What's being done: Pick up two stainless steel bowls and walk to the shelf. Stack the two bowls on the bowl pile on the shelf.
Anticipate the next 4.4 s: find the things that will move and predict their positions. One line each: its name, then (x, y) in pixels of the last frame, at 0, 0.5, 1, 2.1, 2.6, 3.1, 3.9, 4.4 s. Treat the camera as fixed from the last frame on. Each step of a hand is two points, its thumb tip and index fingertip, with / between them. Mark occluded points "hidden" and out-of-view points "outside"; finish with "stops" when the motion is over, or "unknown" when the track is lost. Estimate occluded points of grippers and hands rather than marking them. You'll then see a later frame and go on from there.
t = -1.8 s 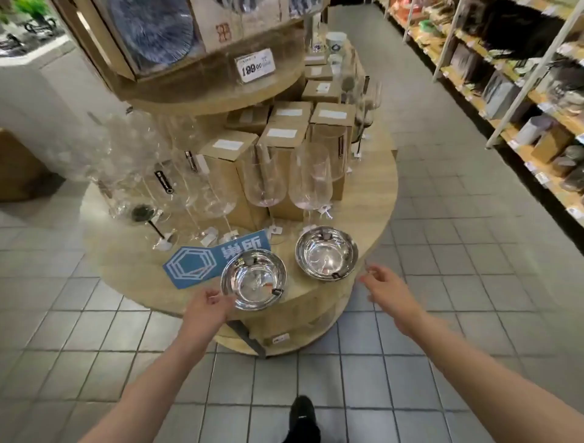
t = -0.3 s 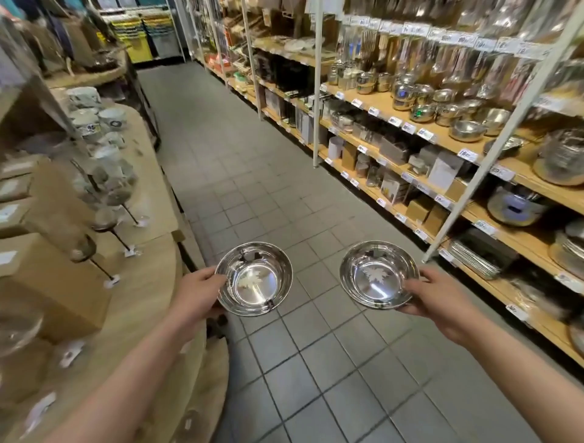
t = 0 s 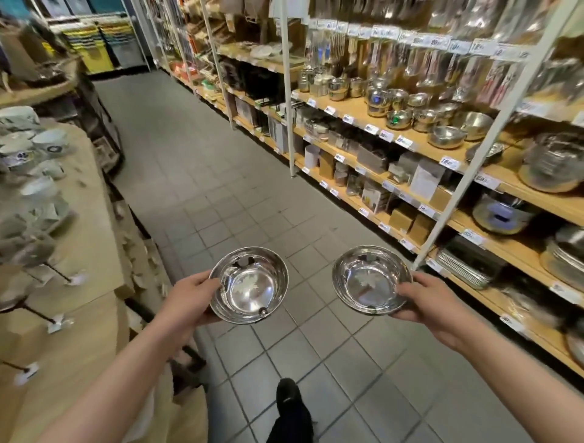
stainless steel bowl: (248, 285) (286, 169) (305, 115) (337, 89) (350, 99) (354, 97) (348, 101) (348, 103)
stainless steel bowl: (372, 279) (372, 170) (371, 114) (369, 89) (372, 86) (367, 87) (358, 90) (352, 98)
left hand: (221, 282)/(233, 274) (269, 176)/(277, 170) (293, 121)/(292, 118) (328, 90)/(329, 91) (340, 101)/(342, 98) (345, 102)/(344, 97) (342, 102)/(345, 102) (339, 100)/(341, 102)
right hand: (393, 291)/(388, 281) (388, 178)/(387, 174) (383, 121)/(382, 119) (373, 92)/(376, 94) (376, 90)/(378, 88) (369, 90)/(372, 89) (359, 92)/(361, 93) (357, 98)/(358, 101)

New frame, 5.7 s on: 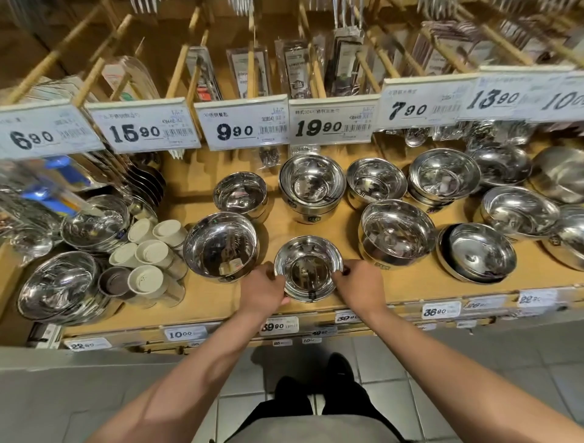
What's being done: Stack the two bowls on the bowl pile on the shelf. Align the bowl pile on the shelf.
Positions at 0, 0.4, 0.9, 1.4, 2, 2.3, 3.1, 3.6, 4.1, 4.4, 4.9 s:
stainless steel bowl: (312, 179) (312, 179) (312, 179) (312, 179) (312, 179) (312, 179) (309, 183) (318, 198) (306, 235) (300, 247) (297, 255)
left hand: (279, 276)/(280, 276) (283, 279)/(287, 276) (286, 281)/(292, 262) (293, 272)/(279, 256) (313, 204)/(311, 214) (301, 197)/(291, 206) (298, 191)/(295, 189) (302, 217)/(304, 207) (294, 256)/(289, 249) (288, 268)/(278, 260) (280, 272)/(279, 266)
right hand: (337, 272)/(334, 280) (336, 273)/(330, 266) (338, 278)/(331, 272) (364, 266)/(362, 260) (448, 219)/(443, 219) (452, 195)/(444, 194) (418, 190)/(409, 195) (395, 186)/(402, 187) (397, 186)/(404, 187) (399, 168)/(399, 173) (392, 182)/(394, 185)

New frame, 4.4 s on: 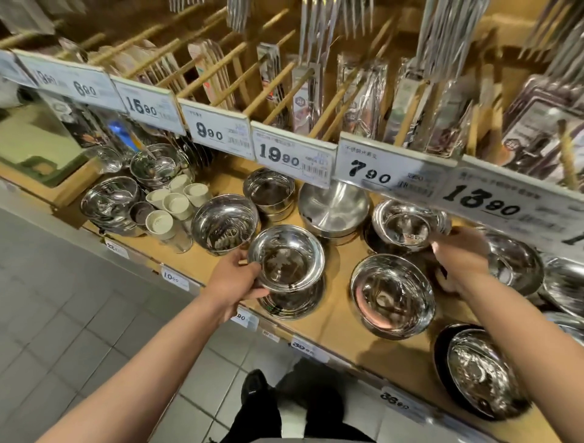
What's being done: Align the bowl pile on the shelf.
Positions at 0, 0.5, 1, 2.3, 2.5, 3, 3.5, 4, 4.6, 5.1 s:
stainless steel bowl: (286, 258) (277, 265) (276, 281) hidden hidden hidden hidden hidden hidden hidden
stainless steel bowl: (411, 222) (380, 221) (305, 272) (289, 277) (289, 277) (289, 278) (291, 278) (291, 277) (294, 272) (294, 272)
left hand: (263, 271)/(261, 260) (256, 271)/(257, 266) (267, 273)/(264, 267) (260, 272)/(264, 262) (259, 272)/(266, 266) (261, 270)/(267, 264) (261, 269)/(264, 261) (262, 271)/(265, 258) (293, 258)/(299, 257) (386, 267)/(395, 270)
right hand: (435, 231)/(433, 236) (403, 242)/(405, 246) (325, 301)/(324, 292) (308, 301)/(307, 303) (309, 301)/(307, 305) (307, 300)/(306, 304) (309, 298)/(311, 301) (308, 299)/(311, 303) (402, 319)/(389, 318) (552, 366)/(530, 384)

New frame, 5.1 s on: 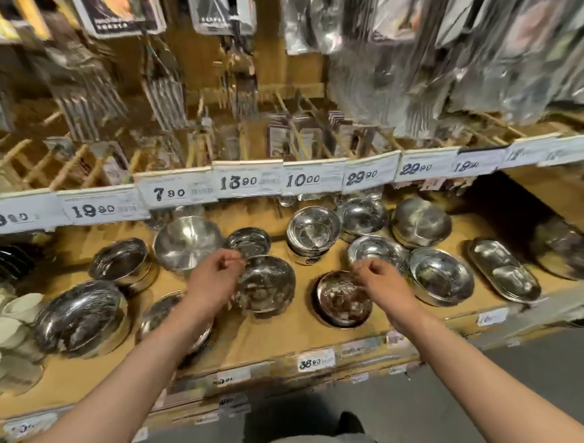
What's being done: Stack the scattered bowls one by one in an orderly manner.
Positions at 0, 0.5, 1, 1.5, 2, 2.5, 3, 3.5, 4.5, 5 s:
stainless steel bowl: (314, 228) (314, 228) (313, 232) (377, 232) (458, 238) (458, 245) (464, 243) (416, 234) (216, 264) (208, 286)
stainless steel bowl: (362, 216) (362, 216) (362, 216) (362, 216) (362, 216) (359, 219) (358, 223) (344, 239) (154, 313) (174, 319)
left hand: (240, 261)/(246, 260) (270, 260)/(276, 255) (246, 273)/(252, 268) (312, 232)/(315, 235) (353, 216)/(343, 224) (349, 227)/(334, 227) (342, 223)/(339, 228) (326, 244)/(325, 235) (115, 327)/(117, 325) (143, 324)/(145, 322)
right hand: (355, 263)/(354, 281) (361, 240)/(358, 239) (331, 237)/(334, 240) (399, 227)/(399, 237) (480, 252)/(481, 253) (481, 258)/(474, 259) (486, 256)/(481, 259) (442, 240)/(436, 242) (245, 261)/(239, 265) (236, 287)/(229, 294)

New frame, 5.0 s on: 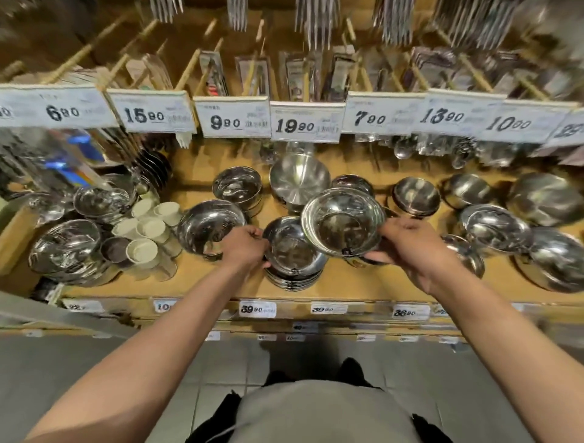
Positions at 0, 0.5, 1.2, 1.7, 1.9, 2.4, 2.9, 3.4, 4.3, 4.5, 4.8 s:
stainless steel bowl: (343, 222) (319, 234) (316, 238) (307, 236) (300, 236) (294, 242) (293, 247) (294, 247) (296, 233) stops
stainless steel bowl: (294, 247) (285, 253) (284, 253) (278, 253) hidden hidden hidden hidden hidden hidden hidden
left hand: (266, 245)/(270, 244) (265, 243)/(264, 245) (261, 240)/(262, 244) (265, 254)/(264, 250) (253, 242)/(259, 245) (264, 253)/(263, 241) (265, 255)/(265, 241) (263, 249)/(277, 250) (267, 236)/(274, 229) stops
right hand: (371, 229)/(364, 234) (349, 240)/(343, 246) (347, 244)/(343, 250) (335, 244)/(331, 248) (325, 244)/(324, 242) (321, 245)/(319, 245) (324, 256)/(326, 265) (323, 247)/(306, 253) (327, 240)/(310, 239) stops

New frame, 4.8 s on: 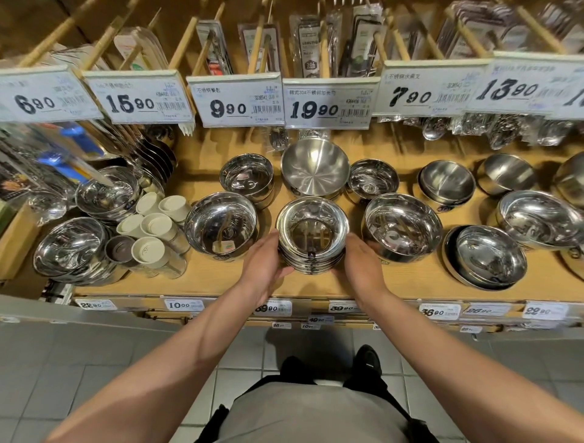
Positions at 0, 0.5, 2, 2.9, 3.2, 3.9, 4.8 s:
left hand: (279, 232)/(289, 226) (280, 233)/(291, 228) (305, 246)/(313, 246) (515, 262)/(520, 262) (484, 272)/(495, 270) (498, 252)/(507, 249) (521, 233)/(509, 220)
right hand: (349, 234)/(330, 233) (348, 234)/(331, 234) (494, 281)/(476, 273) outside outside outside outside

